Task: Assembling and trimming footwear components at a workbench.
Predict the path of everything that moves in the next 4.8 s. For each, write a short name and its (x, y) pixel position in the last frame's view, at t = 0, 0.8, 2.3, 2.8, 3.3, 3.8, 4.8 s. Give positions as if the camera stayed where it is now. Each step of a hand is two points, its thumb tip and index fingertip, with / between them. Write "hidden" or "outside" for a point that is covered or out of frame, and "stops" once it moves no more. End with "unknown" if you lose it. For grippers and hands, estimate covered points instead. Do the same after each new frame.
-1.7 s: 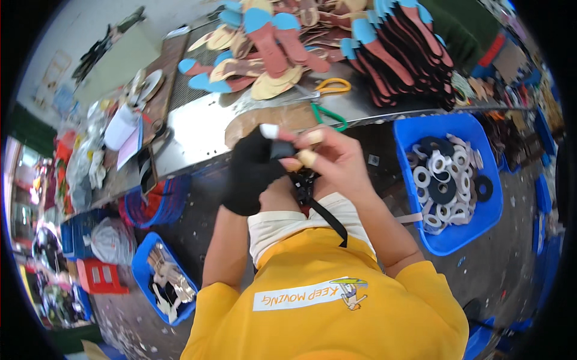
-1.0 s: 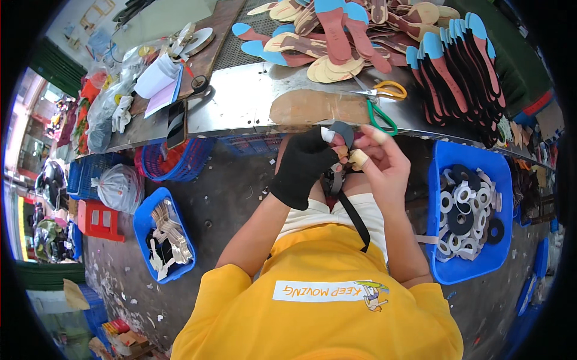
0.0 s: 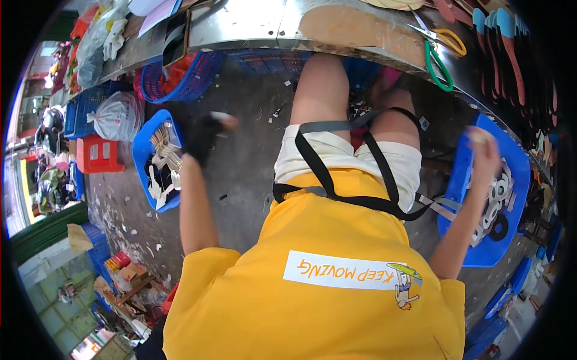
black and grey binding strip: (338, 126) (369, 96) (499, 198) (538, 204) (484, 160) (462, 139) (442, 100)
left hand: (205, 145)/(211, 140) (189, 125)/(197, 123) (407, 127)/(407, 112) (480, 186)/(504, 166) (451, 82)/(448, 82) (460, 107)/(469, 101) (433, 80)/(444, 99)
right hand: (469, 140)/(468, 135) (522, 174)/(518, 167) unknown

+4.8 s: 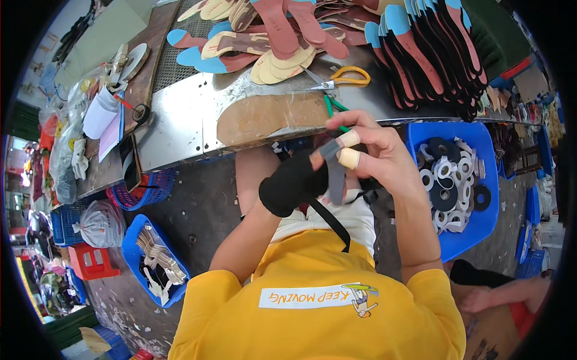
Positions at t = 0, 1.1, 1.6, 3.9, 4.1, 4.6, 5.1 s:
black and grey binding strip: (334, 166) (317, 185) (323, 187) (378, 212) (359, 197) (344, 173) (318, 161)
green and yellow handled scissors: (334, 88) (355, 102) (354, 203) (370, 91) stops
left hand: (321, 153)/(344, 158) (301, 176)/(301, 168) (303, 187)/(307, 171) (60, 130)/(61, 122) (215, 148)/(222, 124) (326, 163)/(319, 148) (277, 140)/(277, 130)
right hand: (343, 160)/(335, 148) (366, 118)/(367, 106) (352, 226)/(355, 213) (481, 179)/(474, 172) (419, 147)/(411, 143) (388, 123)/(373, 103) (380, 182)/(368, 170)

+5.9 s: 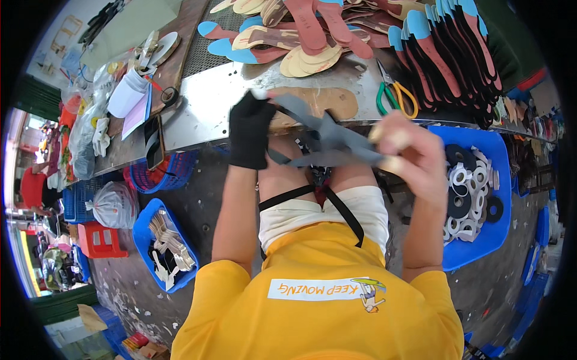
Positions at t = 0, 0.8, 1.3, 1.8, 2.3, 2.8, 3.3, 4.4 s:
black and grey binding strip: (326, 137) (276, 235) (238, 174) (280, 186) (275, 193) (280, 178) (281, 182) (288, 196)
pink insole with blue toe: (307, 21) (307, 21) (307, 21) (304, 3) (318, 3) outside (281, 86) (283, 87)
left hand: (279, 109)/(282, 99) (76, 162)/(80, 164) (92, 51)/(134, 18) (312, 74)/(308, 70) (320, 73)/(317, 70) (293, 50)/(299, 48) (278, 82)/(273, 68) (258, 105)/(245, 91)
right hand: (377, 162)/(381, 150) (497, 201)/(494, 199) (381, 97)/(379, 87) (300, 25)/(315, 11) (320, 24)/(333, 5) (349, 6)/outside (319, 69)/(302, 49) (314, 115)/(310, 107)

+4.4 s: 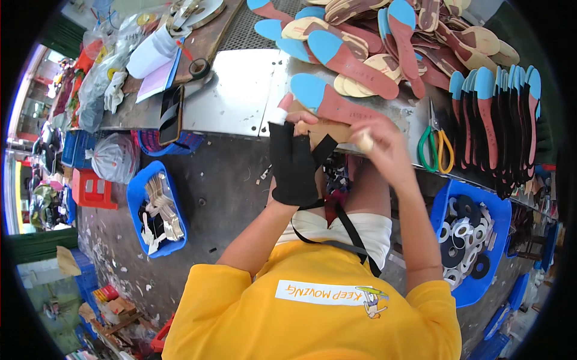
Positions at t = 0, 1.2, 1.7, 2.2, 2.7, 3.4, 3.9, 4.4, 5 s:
black and grey binding strip: (311, 229) (374, 164) (367, 147) (360, 148) (358, 149) (360, 120) (358, 124) (382, 136) (386, 141)
pink insole with blue toe: (335, 105) (339, 115) (333, 108) (326, 112) (329, 111) (340, 121) (356, 131) (368, 135) (371, 140)
left hand: (305, 122)/(292, 98) (308, 115)/(304, 81) (321, 111)/(319, 99) (323, 111)/(319, 99) (320, 110)/(323, 100) (331, 114)/(342, 106) (348, 114)/(353, 107) (354, 126)/(359, 117) (358, 137)/(364, 132)
right hand: (357, 145)/(355, 135) (374, 143)/(375, 136) (355, 105)/(353, 97) (336, 105)/(335, 96) (335, 105)/(341, 99) (351, 118)/(357, 114) (374, 131)/(374, 122) (396, 148)/(397, 141) (394, 149)/(394, 142)

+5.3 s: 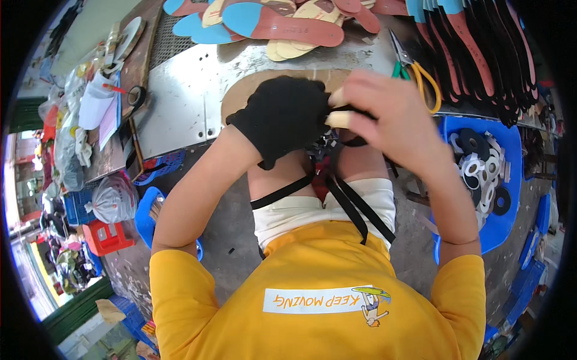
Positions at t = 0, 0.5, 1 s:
black and grey binding strip: (352, 112) (328, 107) (278, 76)
pink insole with blue toe: (325, 119) (270, 157) (281, 138)
left hand: (321, 116)/(320, 100) (289, 153)/(298, 140) (260, 97)/(268, 74)
right hand: (342, 115)/(347, 100) (383, 124)/(377, 128) (323, 134)/(332, 127)

